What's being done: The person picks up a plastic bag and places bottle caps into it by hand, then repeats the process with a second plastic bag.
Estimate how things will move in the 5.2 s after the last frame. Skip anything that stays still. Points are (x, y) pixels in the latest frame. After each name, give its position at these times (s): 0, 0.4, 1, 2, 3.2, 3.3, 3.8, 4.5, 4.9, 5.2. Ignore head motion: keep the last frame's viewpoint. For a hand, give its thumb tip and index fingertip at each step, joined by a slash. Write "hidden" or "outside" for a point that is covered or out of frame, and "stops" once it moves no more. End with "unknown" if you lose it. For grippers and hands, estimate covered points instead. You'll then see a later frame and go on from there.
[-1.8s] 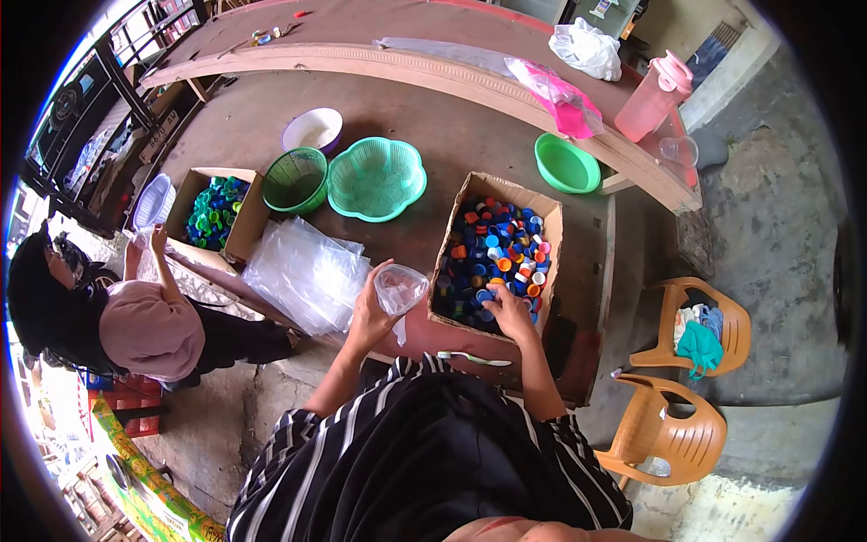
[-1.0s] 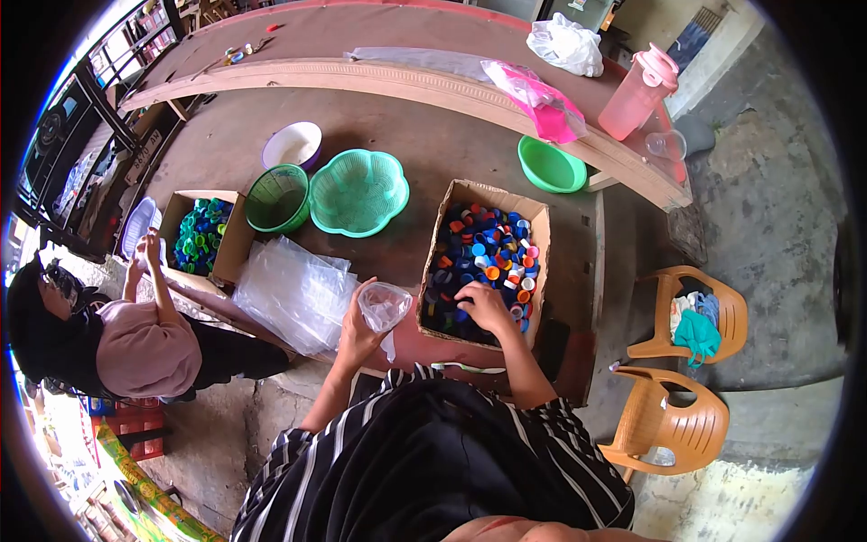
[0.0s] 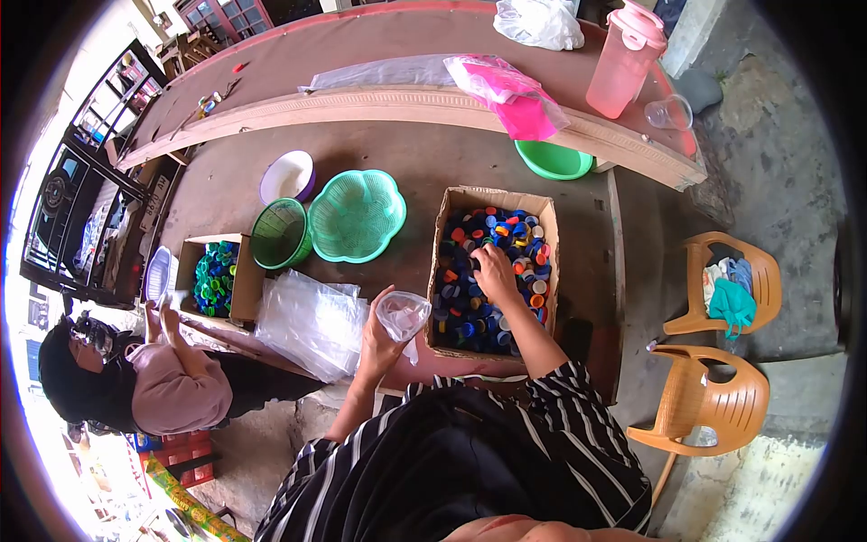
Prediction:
clear plastic bag: (404, 317) (401, 322) (408, 341) (373, 339) (443, 334) (442, 334) (432, 346) (411, 355) (408, 345) (394, 318)
left hand: (419, 326)/(392, 289) (416, 330)/(390, 293) (423, 353)/(396, 312) (379, 331)/(351, 294) (433, 341)/(442, 337) (427, 337)/(441, 333) (414, 350)/(422, 347) (397, 365)/(404, 346) (393, 351)/(396, 330) (380, 325)/(381, 300)
right hand: (477, 271)/(475, 257) (483, 289)/(494, 272) (489, 323)/(497, 305) (493, 329)/(498, 310) (474, 338)/(485, 331) (478, 339)/(488, 332) (482, 338)/(487, 334) (481, 335)/(483, 332) (483, 340)/(489, 320) (475, 334)/(489, 319)

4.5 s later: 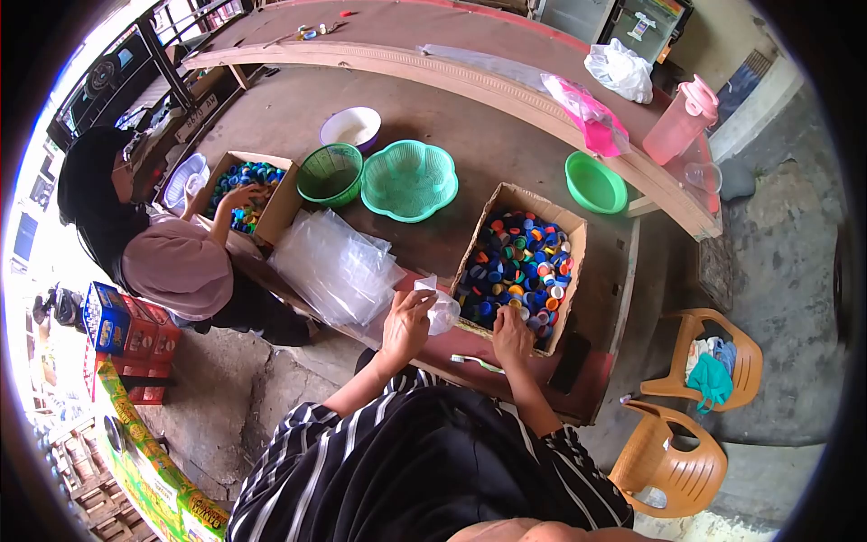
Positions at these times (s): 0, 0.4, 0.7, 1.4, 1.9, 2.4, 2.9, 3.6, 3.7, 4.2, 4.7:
clear plastic bag: (439, 309) (440, 298) (438, 267) (429, 243) (422, 228) (427, 236) (443, 232) (441, 234) (443, 236) (434, 245) (443, 242)
left hand: (422, 315)/(436, 298) (423, 300)/(434, 280) (422, 269)/(433, 246) (410, 250)/(421, 224) (400, 233)/(417, 207) (405, 245)/(422, 221) (421, 238)/(440, 217) (420, 243)/(438, 221) (423, 242)/(442, 221) (415, 248)/(433, 227) (424, 246)/(443, 225)
right hand: (500, 316)/(503, 313) (501, 320)/(513, 302) (494, 313)/(510, 304) (498, 315)/(508, 308) (494, 324)/(503, 311) (518, 262)/(522, 242) (522, 286)/(563, 275) (465, 331)/(465, 313) (470, 313)/(472, 297) (512, 274)/(512, 255) (511, 317)/(496, 305)

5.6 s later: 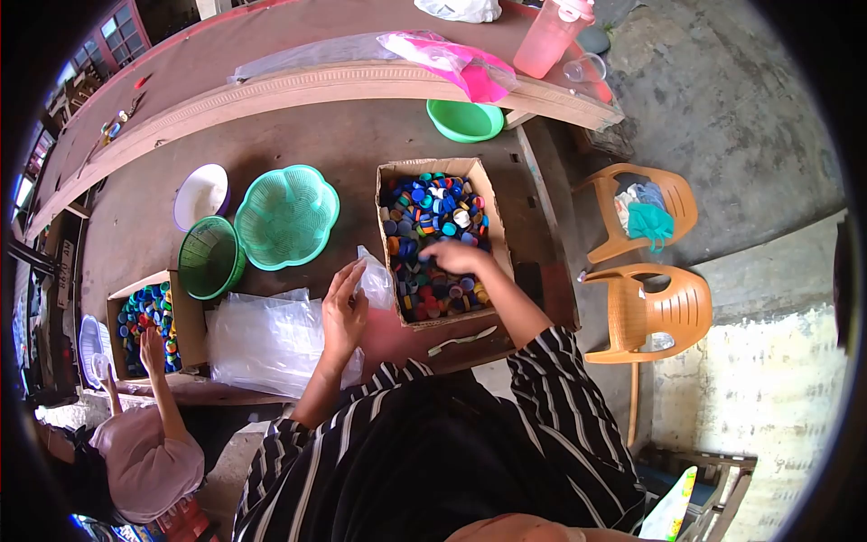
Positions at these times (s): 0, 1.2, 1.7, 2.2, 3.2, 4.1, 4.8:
clear plastic bag: (375, 280) (369, 265) (375, 253) (360, 279) (378, 288) (394, 299) (382, 258)
yellow bottle cap: hidden hidden hidden hidden (456, 277) (403, 284) (389, 279)
left hand: (356, 296)/(364, 264) (351, 286)/(353, 255) (357, 270)/(361, 239) (343, 296)/(344, 265) (357, 299)/(364, 268) (370, 300)/(385, 270) (356, 286)/(372, 250)
right hand: (440, 262)/(421, 255) (467, 277)/(484, 241) (421, 251)/(449, 225) (440, 278)/(435, 266) (457, 271)/(459, 266) (415, 286)/(401, 275) (458, 266)/(455, 258)

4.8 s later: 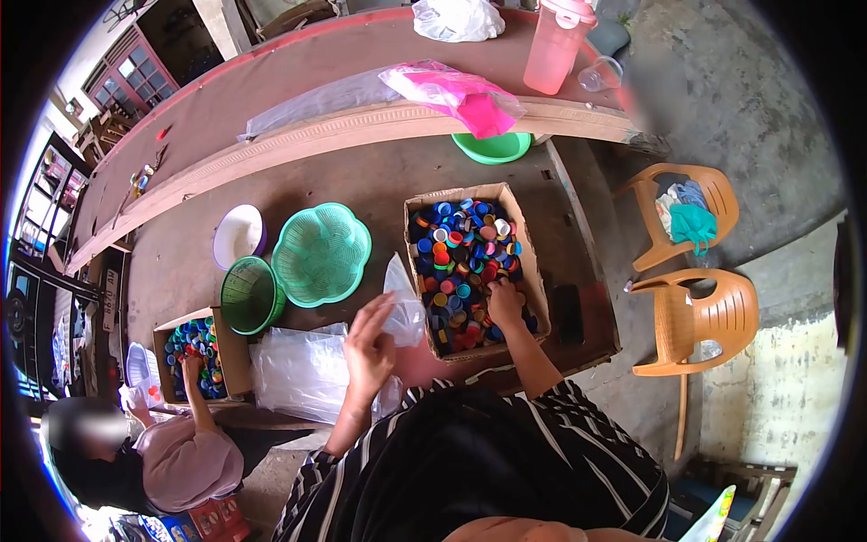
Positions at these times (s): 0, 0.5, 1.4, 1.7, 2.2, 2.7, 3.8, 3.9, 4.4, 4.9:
clear plastic bag: (402, 306) (416, 318) (420, 332) (412, 333) (412, 342) (424, 340) (400, 328) (401, 330) (414, 334) (411, 334)
yellow bottle cap: hidden hidden hidden hidden (495, 298) (481, 305) (393, 332) (393, 333) hidden hidden
pale yellow bottle cap: hidden hidden hidden hidden hidden hidden hidden hidden (511, 314) (489, 301)
left hand: (379, 333)/(392, 300) (393, 331)/(407, 299) (398, 341)/(412, 310) (388, 345)/(401, 313) (389, 352)/(402, 320) (403, 348)/(417, 320) (378, 343)/(387, 310) (380, 343)/(389, 309) (391, 345)/(404, 314) (388, 346)/(401, 314)
right hand: (493, 295)/(490, 287) (482, 295)/(490, 285) (508, 297)/(502, 293) (506, 300)/(504, 295) (492, 298)/(494, 298) (480, 311)/(487, 300) (503, 308)/(504, 302) (500, 301)/(503, 295) (447, 309)/(444, 296) (498, 303)/(494, 295)

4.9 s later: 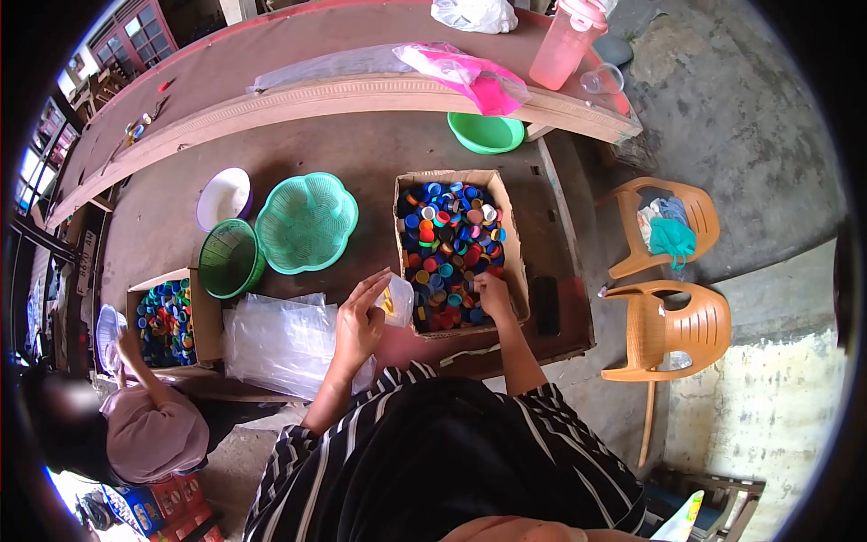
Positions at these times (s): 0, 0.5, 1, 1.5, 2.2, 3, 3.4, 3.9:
clear plastic bag: (397, 299) (404, 294) (393, 283) (397, 284) (387, 296) (385, 302) (416, 283) (470, 296)
pale yellow bottle cap: (477, 272) (456, 258) hidden hidden hidden hidden hidden hidden
left hand: (372, 311)/(388, 278) (380, 302)/(397, 270) (367, 296)/(382, 263) (372, 297)/(388, 263) (363, 310)/(377, 276) (355, 315)/(381, 271) (374, 302)/(395, 281) (453, 298)/(472, 283)
right hand: (478, 287)/(475, 278) (459, 272)/(460, 256) (472, 270)/(471, 267) (474, 271)/(473, 268) (445, 301)/(443, 294) (440, 286)/(429, 285) (492, 249)/(486, 247) (450, 283)/(437, 283)

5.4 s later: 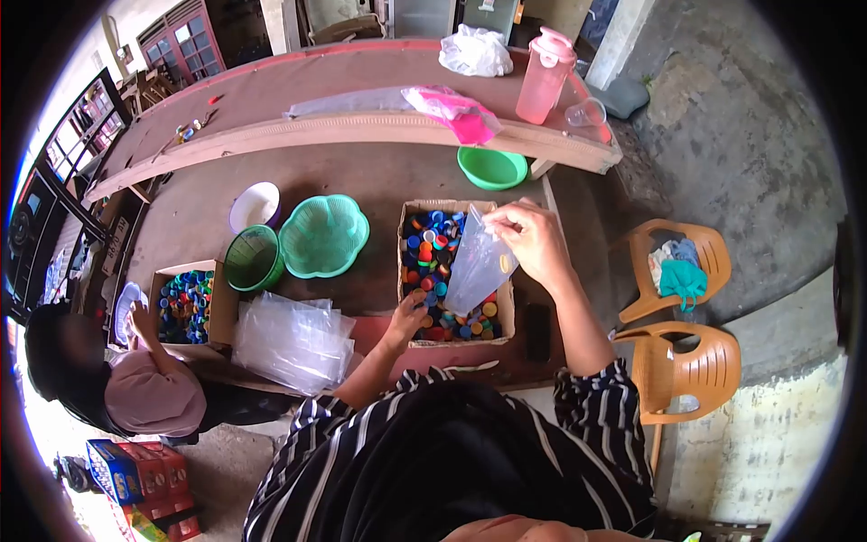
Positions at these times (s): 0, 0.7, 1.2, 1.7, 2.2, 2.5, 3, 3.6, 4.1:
clear plastic bag: (478, 263) (477, 226) (495, 261) (482, 251) (351, 236) (356, 263) (398, 306) (390, 312) (386, 289)
left hand: (427, 312)/(426, 298) (438, 293)/(452, 298) (443, 305)/(456, 313) (420, 261)/(438, 263) (312, 249)/(309, 234) (340, 268)/(340, 261) (405, 320)/(402, 313) (381, 330)/(391, 311) (372, 304)/(372, 280)
right hand: (494, 230)/(492, 219) (515, 225)/(510, 213) (524, 243)/(520, 231) (538, 253)/(543, 243) (448, 320)/(447, 315) (448, 307)/(450, 293) (425, 318)/(434, 300) (434, 316)/(437, 306) (435, 332)/(430, 327)

